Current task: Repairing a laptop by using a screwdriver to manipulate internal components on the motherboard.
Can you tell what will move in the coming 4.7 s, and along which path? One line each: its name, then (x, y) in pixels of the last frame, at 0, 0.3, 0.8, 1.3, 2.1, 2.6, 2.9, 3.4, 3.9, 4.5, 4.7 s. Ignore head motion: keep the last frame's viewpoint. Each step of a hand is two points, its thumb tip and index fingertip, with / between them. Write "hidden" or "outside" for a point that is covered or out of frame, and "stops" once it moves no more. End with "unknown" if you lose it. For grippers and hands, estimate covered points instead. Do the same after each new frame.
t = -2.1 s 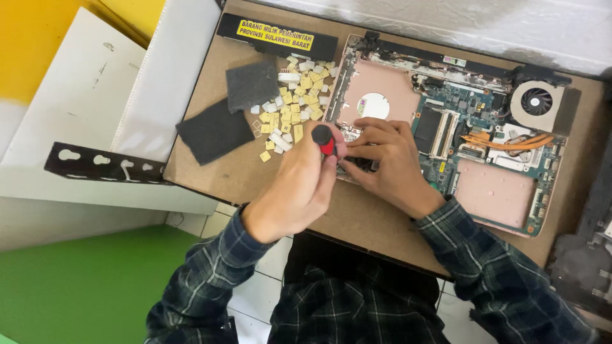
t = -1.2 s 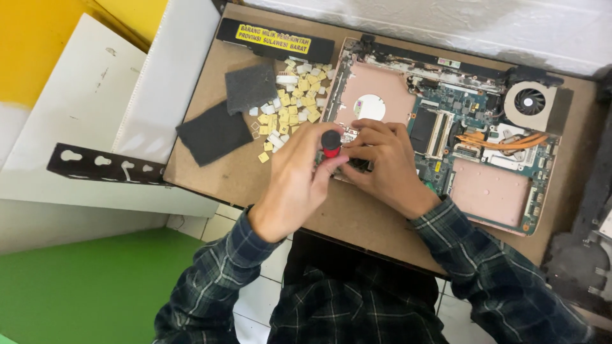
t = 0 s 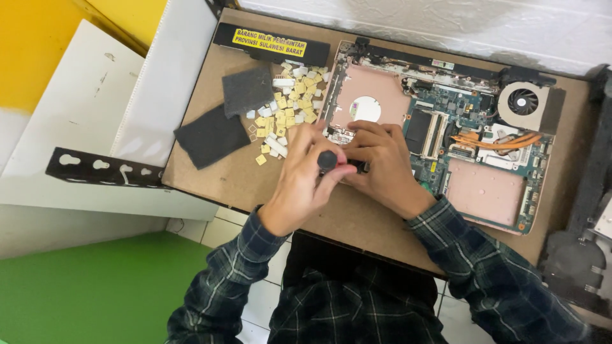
red and black screwdriver: (330, 166) (324, 148) (323, 155) (317, 154) (312, 152) (313, 153) (327, 150) (323, 154) (325, 165) (323, 165) (319, 163)
left hand: (354, 167)/(342, 161) (331, 157)/(334, 134) (334, 160)/(330, 137) (316, 160)/(330, 148) (338, 158)/(322, 123) (344, 156)/(323, 138) (338, 157)/(341, 130) (344, 159)/(327, 152) (349, 164)/(331, 136) (347, 161)/(330, 133) (346, 158)/(334, 139)
right hand: (333, 169)/(338, 158) (337, 166)/(339, 160) (338, 164)/(337, 160) (337, 164)/(335, 157) (313, 168)/(317, 162) (313, 165)/(311, 155) (317, 167)/(321, 176) (309, 176)/(315, 170) (317, 175)/(314, 163) (315, 169)/(316, 168) (314, 167)/(316, 166)

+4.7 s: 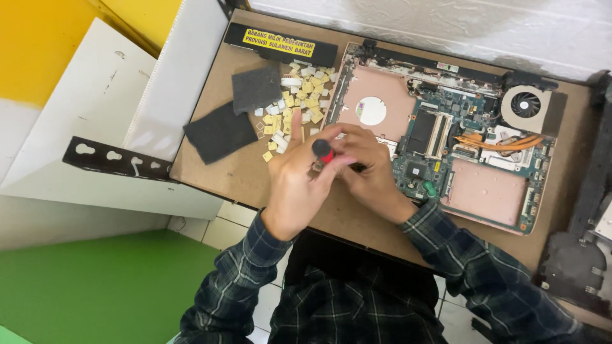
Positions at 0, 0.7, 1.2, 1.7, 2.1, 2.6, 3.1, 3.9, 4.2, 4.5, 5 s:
red and black screwdriver: (327, 157) (343, 145) (342, 153) (337, 147) (338, 143) (345, 140) (351, 142) (333, 151) stops
left hand: (353, 152)/(341, 134) (346, 151)/(342, 145) (354, 155)/(346, 142) (350, 152)/(338, 126) (345, 148)/(344, 137) (359, 144)/(340, 134) (367, 160)/(348, 119) (354, 150)/(340, 137) (349, 149)/(348, 135) (353, 150)/(337, 134) (359, 164)/(342, 120)
right hand: (321, 162)/(323, 161) (326, 161)/(323, 150) (323, 166)/(323, 158) (334, 153)/(325, 149) (335, 150)/(318, 146) (329, 153)/(328, 148) (336, 162)/(338, 158) (323, 159)/(324, 157) (330, 160)/(323, 155) (319, 158)/(326, 157) (327, 160)/(324, 151)

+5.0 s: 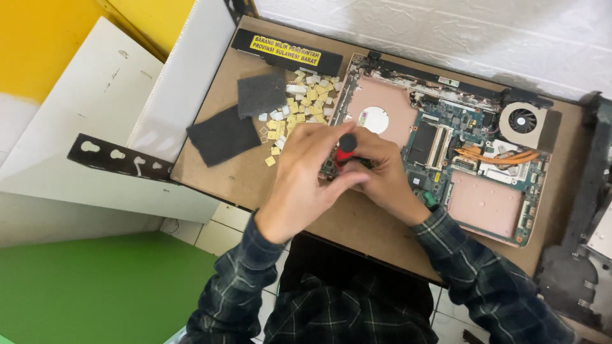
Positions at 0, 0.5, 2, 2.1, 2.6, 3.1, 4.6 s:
red and black screwdriver: (343, 155) (350, 147) (320, 143) (314, 140) (306, 142) (310, 148) (318, 164)
left hand: (366, 172)/(351, 128) (352, 151)/(357, 131) (330, 148)/(332, 135) (325, 147)/(327, 129) (317, 148)/(320, 133) (323, 151)/(323, 136) (324, 171)/(324, 154)
right hand: (333, 167)/(331, 158) (337, 162)/(331, 158) (342, 164)/(344, 148) (348, 155)/(350, 144) (345, 158)/(350, 145) (349, 159)/(348, 154) (357, 147)/(357, 142)

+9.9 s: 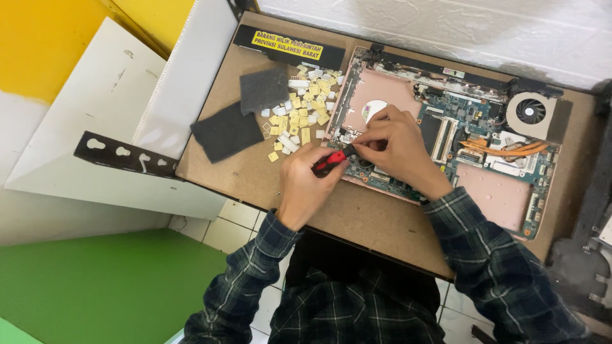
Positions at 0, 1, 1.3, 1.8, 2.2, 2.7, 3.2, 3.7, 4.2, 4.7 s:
red and black screwdriver: (335, 158) (334, 157) (333, 158) (337, 159) (333, 155) (335, 151) (334, 148) (334, 145) (336, 144) (334, 139)
left hand: (348, 165)/(339, 155) (345, 164)/(339, 156) (344, 165)/(339, 155) (347, 165)/(338, 157) (346, 164)/(339, 156) (342, 159)/(346, 143) (342, 160)/(343, 143) (338, 158)/(344, 141) (341, 161)/(346, 143) (340, 160)/(345, 137)
right hand: (356, 147)/(355, 145) (358, 149)/(356, 145) (358, 152)/(355, 148) (357, 148)/(356, 146) (357, 149)/(355, 145) (358, 146)/(357, 144) (366, 157)/(363, 155) (365, 154)/(358, 149) stops

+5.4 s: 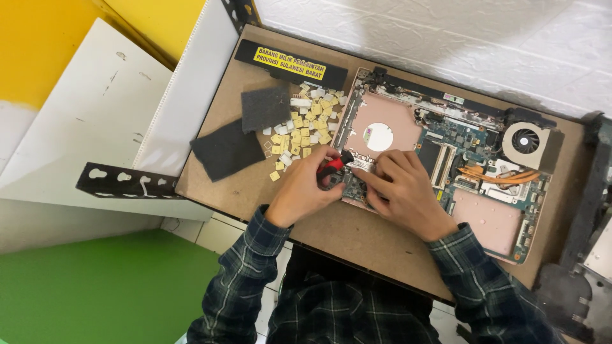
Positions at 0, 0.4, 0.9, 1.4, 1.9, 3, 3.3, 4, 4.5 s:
red and black screwdriver: (335, 165) (337, 177) (343, 186) (319, 177) (326, 180) (330, 172) stops
left hand: (347, 190)/(342, 160) (351, 188)/(341, 172) (345, 190)/(342, 182) (335, 178)/(329, 178) (343, 185)/(334, 174) (345, 178)/(333, 167) stops

